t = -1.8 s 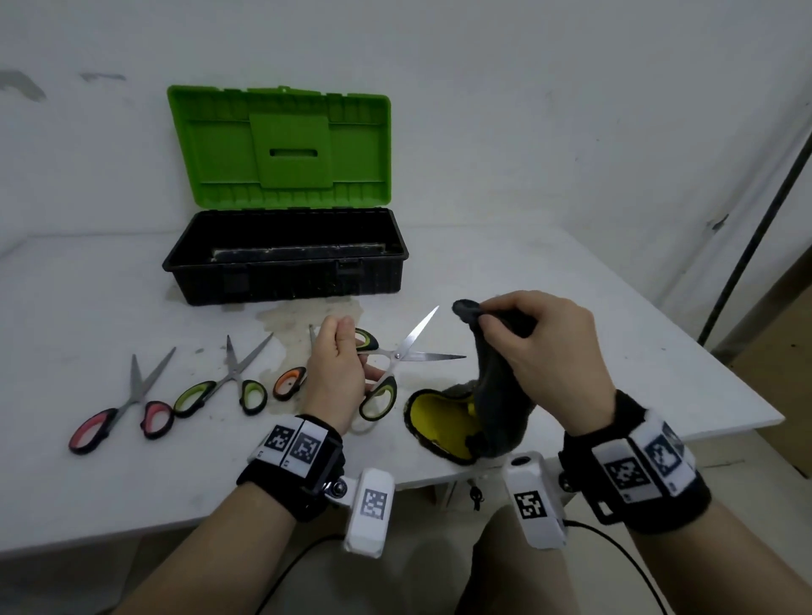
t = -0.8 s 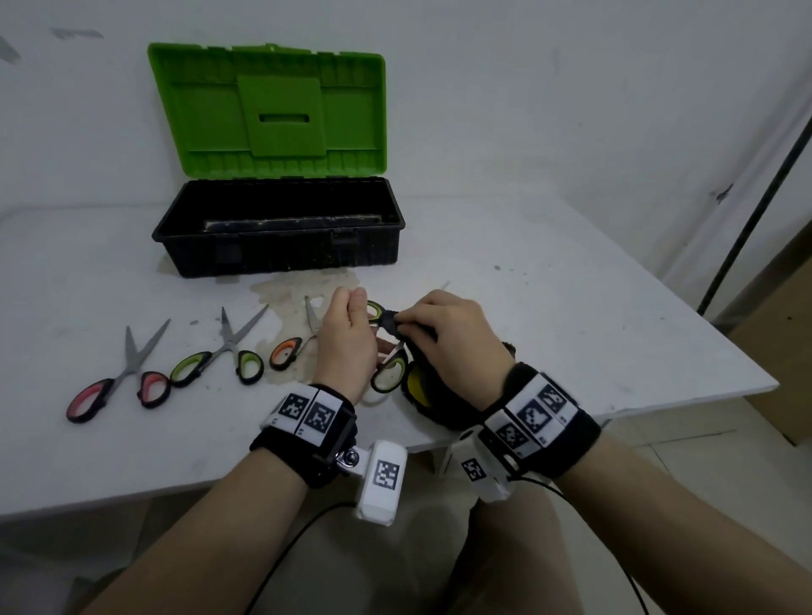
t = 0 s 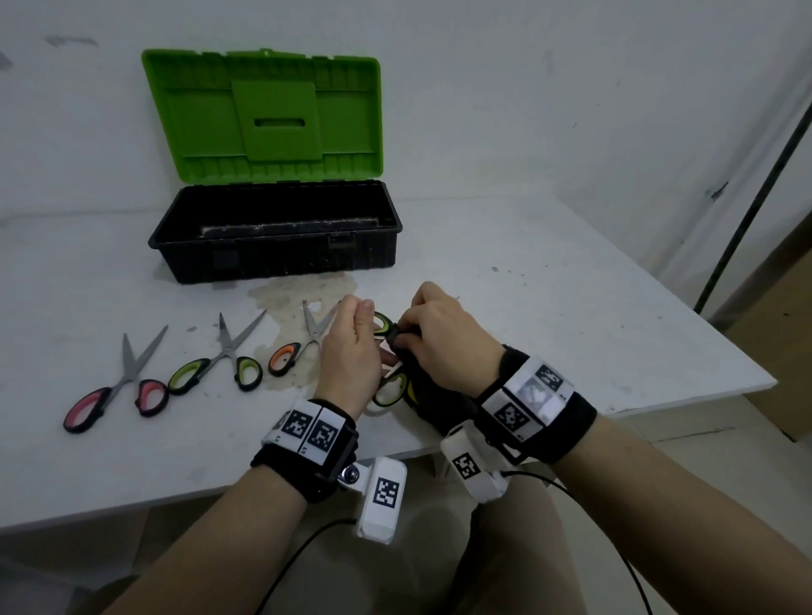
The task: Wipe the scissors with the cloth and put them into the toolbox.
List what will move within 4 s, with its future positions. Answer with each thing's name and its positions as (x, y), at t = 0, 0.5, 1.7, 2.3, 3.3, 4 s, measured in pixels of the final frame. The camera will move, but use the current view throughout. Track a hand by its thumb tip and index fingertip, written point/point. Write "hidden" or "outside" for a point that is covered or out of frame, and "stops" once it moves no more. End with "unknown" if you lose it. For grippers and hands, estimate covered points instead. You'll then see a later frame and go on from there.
green-handled scissors: (397, 359) (396, 347) (398, 348) (406, 339) stops
left hand: (367, 296)/(378, 320) (366, 293)/(379, 316) (357, 293)/(370, 315) (358, 296)/(376, 317) (355, 285)/(376, 302) (362, 290)/(380, 308)
right hand: (398, 334)/(401, 342) (401, 336)/(398, 340) (418, 328)/(410, 324) (420, 323)/(419, 319) (416, 322)/(414, 316) (415, 329)/(411, 324)

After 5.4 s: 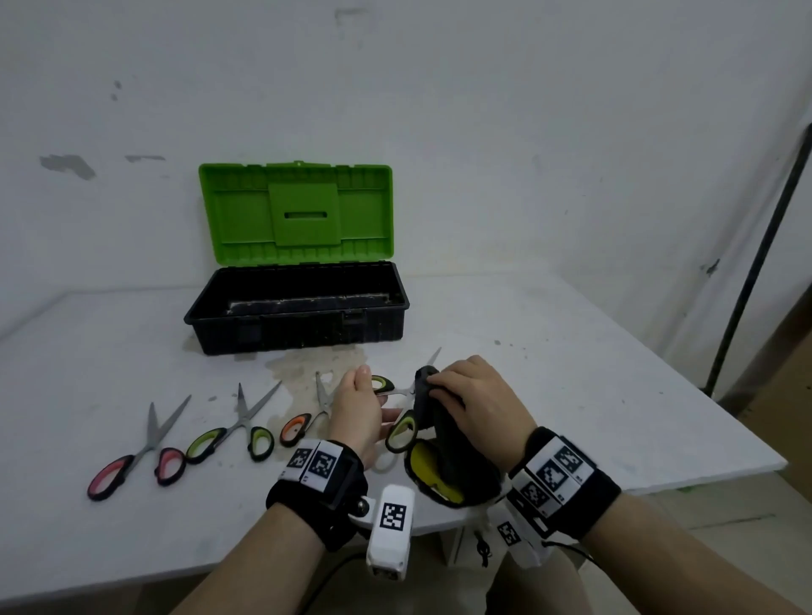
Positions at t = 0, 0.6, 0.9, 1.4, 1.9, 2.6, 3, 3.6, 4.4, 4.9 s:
green-handled scissors: (411, 394) (399, 385) (409, 389) (406, 400) (402, 397) (408, 403) (407, 401) (398, 374) (443, 334) (442, 344)
grey and yellow cloth: (450, 451) (447, 444) (449, 445) (444, 450) (445, 450) (448, 447) (442, 455) (489, 417) (457, 444) (457, 444)
left hand: (361, 365)/(378, 367) (349, 351)/(369, 363) (361, 352)/(381, 365) (364, 358)/(382, 376) (357, 357)/(374, 374) (365, 362)/(380, 381) (366, 356)/(383, 371) (347, 352)/(368, 361) (397, 350)/(411, 357) (425, 376)/(428, 381)
right hand: (435, 390)/(428, 383) (428, 369)/(420, 360) (429, 377)/(420, 375) (422, 385)/(413, 380) (427, 399)/(420, 391) (437, 388)/(429, 386) (425, 410)/(418, 401) (508, 340)/(504, 337) (454, 366)/(452, 379) (453, 365)/(447, 371)

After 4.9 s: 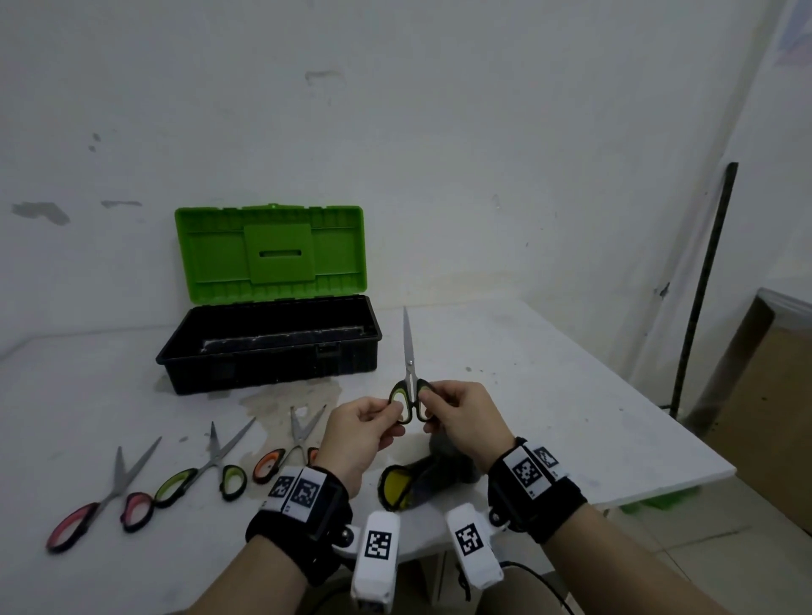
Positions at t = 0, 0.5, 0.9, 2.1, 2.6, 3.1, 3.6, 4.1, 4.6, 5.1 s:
green-handled scissors: (411, 373) (404, 366) (397, 350) hidden hidden hidden hidden hidden hidden hidden
orange-handled scissors: (297, 445) (297, 445) (297, 445) (297, 445) (297, 445) (297, 445) (297, 445) (296, 435) (327, 410) (344, 433)
grey and yellow cloth: (431, 474) (431, 474) (431, 474) (431, 474) (431, 474) (431, 474) (431, 474) (436, 456) (421, 439) (418, 448)
left hand: (396, 404)/(399, 409) (397, 396)/(397, 401) (331, 357)/(330, 366) (166, 352)/(170, 349) (165, 351)/(169, 350) (162, 339)/(162, 335) (285, 442)/(270, 450) (276, 437)/(269, 430) (327, 416)/(323, 427) (356, 454)/(340, 451)
right hand: (422, 392)/(417, 399) (398, 397)/(414, 394) (398, 373)/(410, 381) (332, 327)/(340, 329) unknown

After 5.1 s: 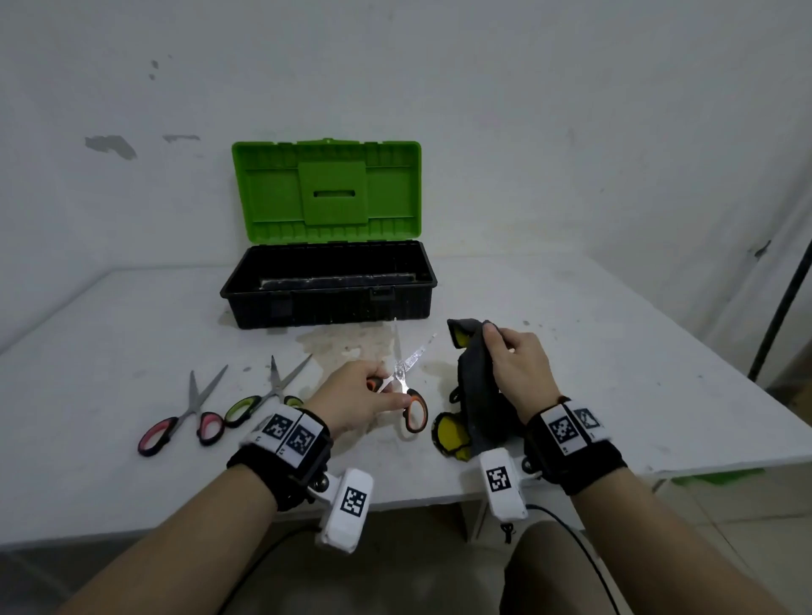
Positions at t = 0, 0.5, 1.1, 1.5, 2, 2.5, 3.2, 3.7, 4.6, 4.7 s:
orange-handled scissors: (400, 375) (409, 384) (419, 388) (424, 387) (422, 386) (420, 379) (424, 381) (429, 387) (426, 380) (432, 386)
grey and yellow cloth: (477, 396) (458, 395) (457, 404) (464, 406) (462, 413) (478, 398) (484, 396) (483, 398) (470, 411) (467, 418)
left hand: (412, 396)/(395, 392) (426, 398)/(402, 402) (436, 399)/(406, 403) (440, 399)/(413, 404) (441, 403)/(415, 406) (438, 395)/(410, 404) (443, 397)/(412, 405) (445, 405)/(415, 410) (443, 398)/(414, 402) (449, 402)/(420, 402)
right hand: (490, 324)/(478, 346) (457, 356)/(452, 335) (443, 370)/(442, 356) (445, 371)/(444, 353) (433, 379)/(433, 370) (470, 345)/(471, 339) (476, 343)/(476, 339) (483, 337)/(484, 335) (459, 362)/(459, 356) (445, 373)/(444, 367)

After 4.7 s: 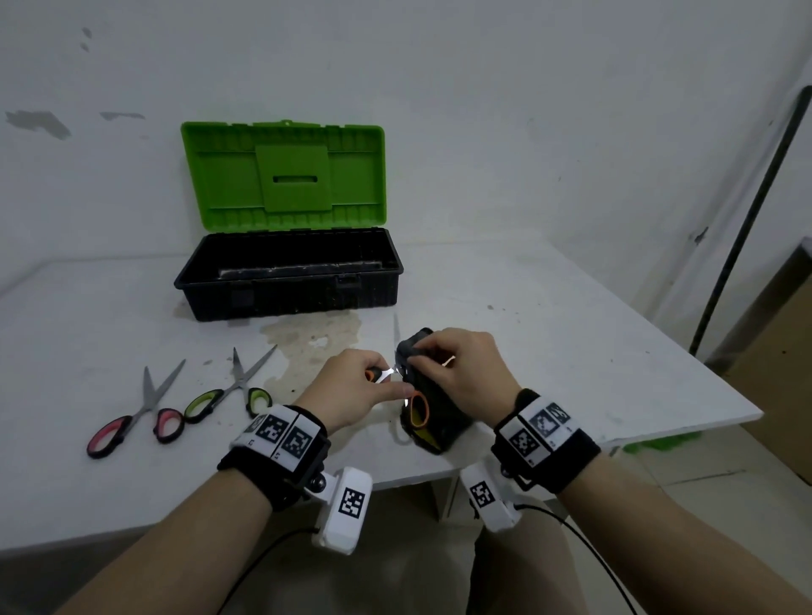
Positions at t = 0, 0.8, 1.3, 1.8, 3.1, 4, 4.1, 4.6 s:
orange-handled scissors: (400, 372) (397, 373) (381, 361) (380, 344) (385, 391) (386, 381) (386, 383) (393, 390)
grey and yellow cloth: (434, 399) (434, 403) (454, 382) (451, 383) (425, 406) (445, 385) (433, 400) (437, 390)
left hand: (417, 385)/(388, 387) (415, 391)/(387, 392) (388, 365)/(374, 374) (358, 358)/(362, 357) (394, 401)/(379, 389) (392, 400)/(369, 392) (394, 400)/(369, 393) (402, 405)/(374, 398)
right hand: (412, 357)/(411, 352) (413, 360)/(412, 355) (464, 322)/(464, 323) (456, 326)/(457, 326) (399, 374)/(399, 367) (449, 326)/(450, 327) (429, 349)/(427, 344) (433, 332)/(435, 333)

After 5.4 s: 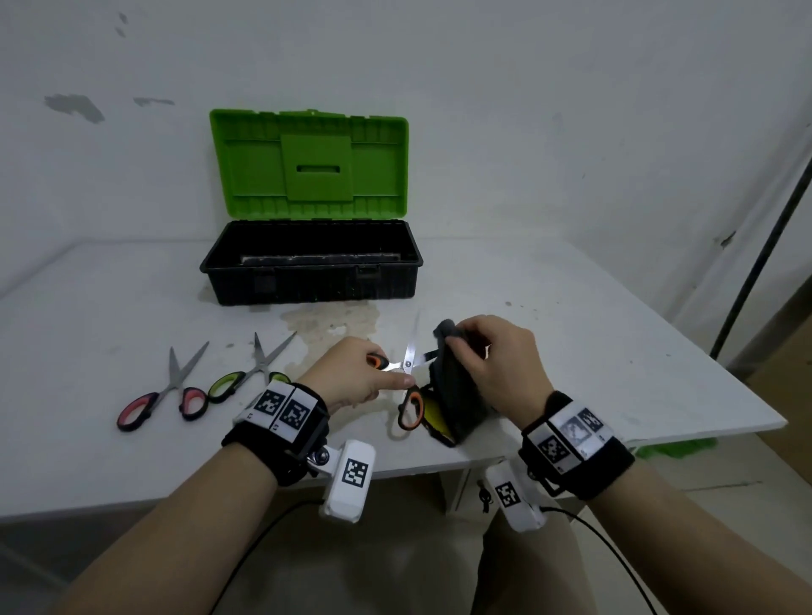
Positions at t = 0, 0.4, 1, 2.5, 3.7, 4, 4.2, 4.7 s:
orange-handled scissors: (407, 364) (407, 377) (411, 362) (419, 367) (429, 367) (428, 381) (436, 380) (429, 373)
grey and yellow cloth: (453, 389) (442, 401) (452, 387) (446, 411) (456, 383) (456, 393) (465, 379) (452, 398)
left hand: (417, 381)/(385, 376) (420, 385)/(395, 377) (420, 376)/(385, 375) (398, 356)/(404, 379) (435, 371)/(425, 368) (435, 382)/(421, 379) (443, 392)/(425, 393) (436, 385)/(417, 387)
right hand: (452, 336)/(453, 335) (417, 356)/(416, 352) (446, 332)/(445, 330) (433, 398)/(422, 390) (448, 343)/(444, 335) (437, 360)/(429, 349) (458, 326)/(452, 320) (433, 359)/(428, 350)

